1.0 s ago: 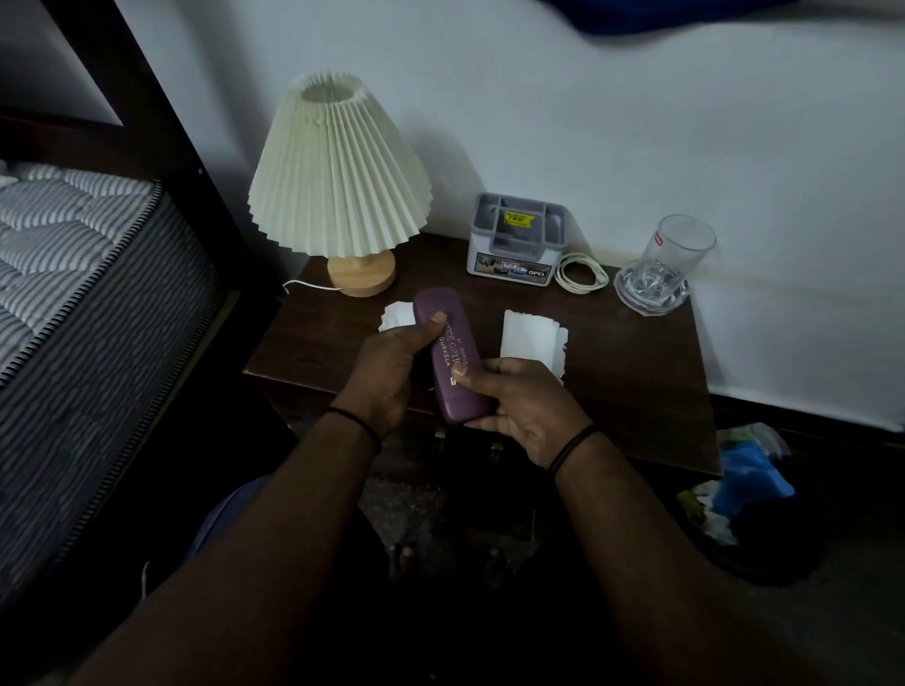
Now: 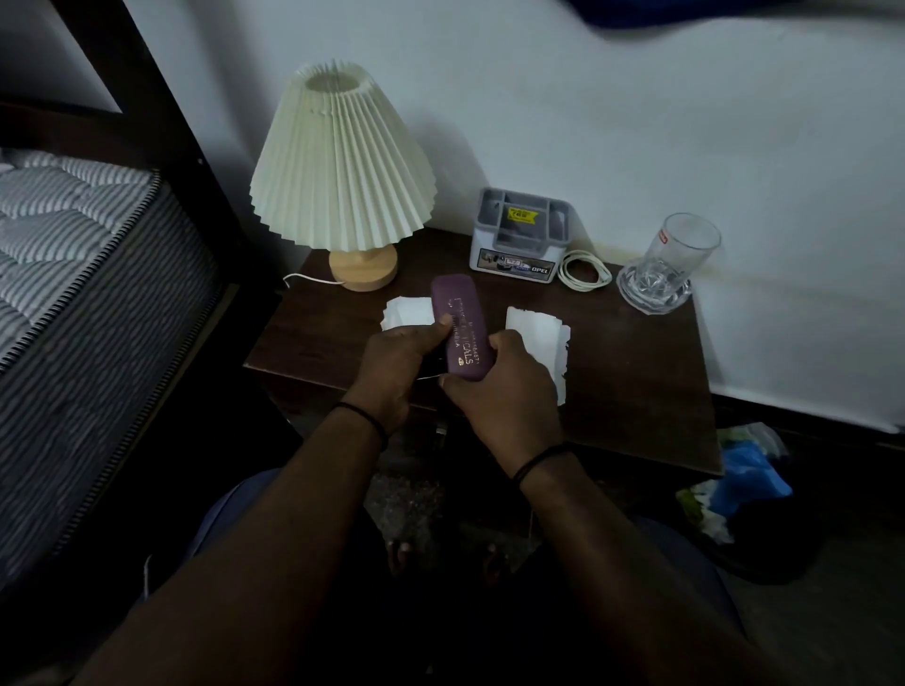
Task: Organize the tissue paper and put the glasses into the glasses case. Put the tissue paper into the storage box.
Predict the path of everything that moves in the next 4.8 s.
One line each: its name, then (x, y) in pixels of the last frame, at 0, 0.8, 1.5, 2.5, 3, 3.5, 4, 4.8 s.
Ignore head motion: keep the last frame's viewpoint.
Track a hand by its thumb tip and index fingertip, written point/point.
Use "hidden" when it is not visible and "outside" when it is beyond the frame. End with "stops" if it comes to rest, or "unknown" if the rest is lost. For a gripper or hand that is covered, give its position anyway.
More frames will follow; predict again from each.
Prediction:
purple glasses case: (462, 328) (435, 248) (445, 249) stops
white folded tissue paper: (539, 352) (539, 352) (539, 352) (523, 363) (516, 365) (506, 369) (535, 315) (591, 188)
left hand: (450, 322)/(449, 326) (375, 311)/(386, 312) (369, 305)/(382, 308) (511, 368)/(502, 390) (496, 365)/(493, 371) (489, 349)/(484, 349) (472, 317)/(466, 333) (443, 303)/(449, 310)
right hand: (441, 373)/(479, 351) (407, 262)/(446, 256) (437, 266)/(472, 256) (519, 372)/(564, 362) (554, 334)/(576, 333) (535, 329)/(518, 339) (551, 297)/(562, 290) (601, 166)/(605, 156)

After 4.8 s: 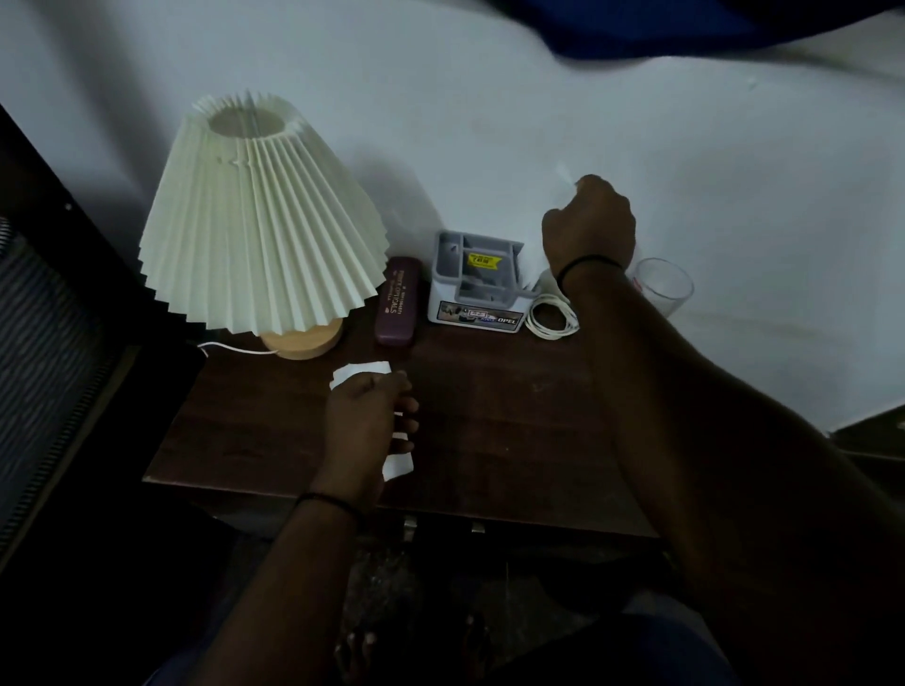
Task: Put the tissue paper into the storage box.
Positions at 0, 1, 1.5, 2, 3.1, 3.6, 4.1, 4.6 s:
white folded tissue paper: (559, 233) (546, 257) (546, 257) (546, 257) (546, 257) hidden hidden hidden
white folded tissue paper: (379, 419) (379, 419) (375, 428) (389, 397) (442, 392) (496, 257) (456, 229) (444, 250)
left hand: (406, 380)/(413, 385) (335, 373)/(349, 388) (374, 413)/(351, 408) (377, 382)/(370, 383) (397, 380)/(389, 382) (400, 377)/(398, 387) (397, 371)/(405, 376) (397, 369)/(407, 380)
right hand: (573, 213)/(575, 201) (503, 333)/(500, 336) (395, 424)/(411, 411) (408, 388)/(409, 410) (473, 379)/(476, 366) (531, 233)/(532, 231) (486, 199)/(481, 195) (469, 225)/(471, 223)

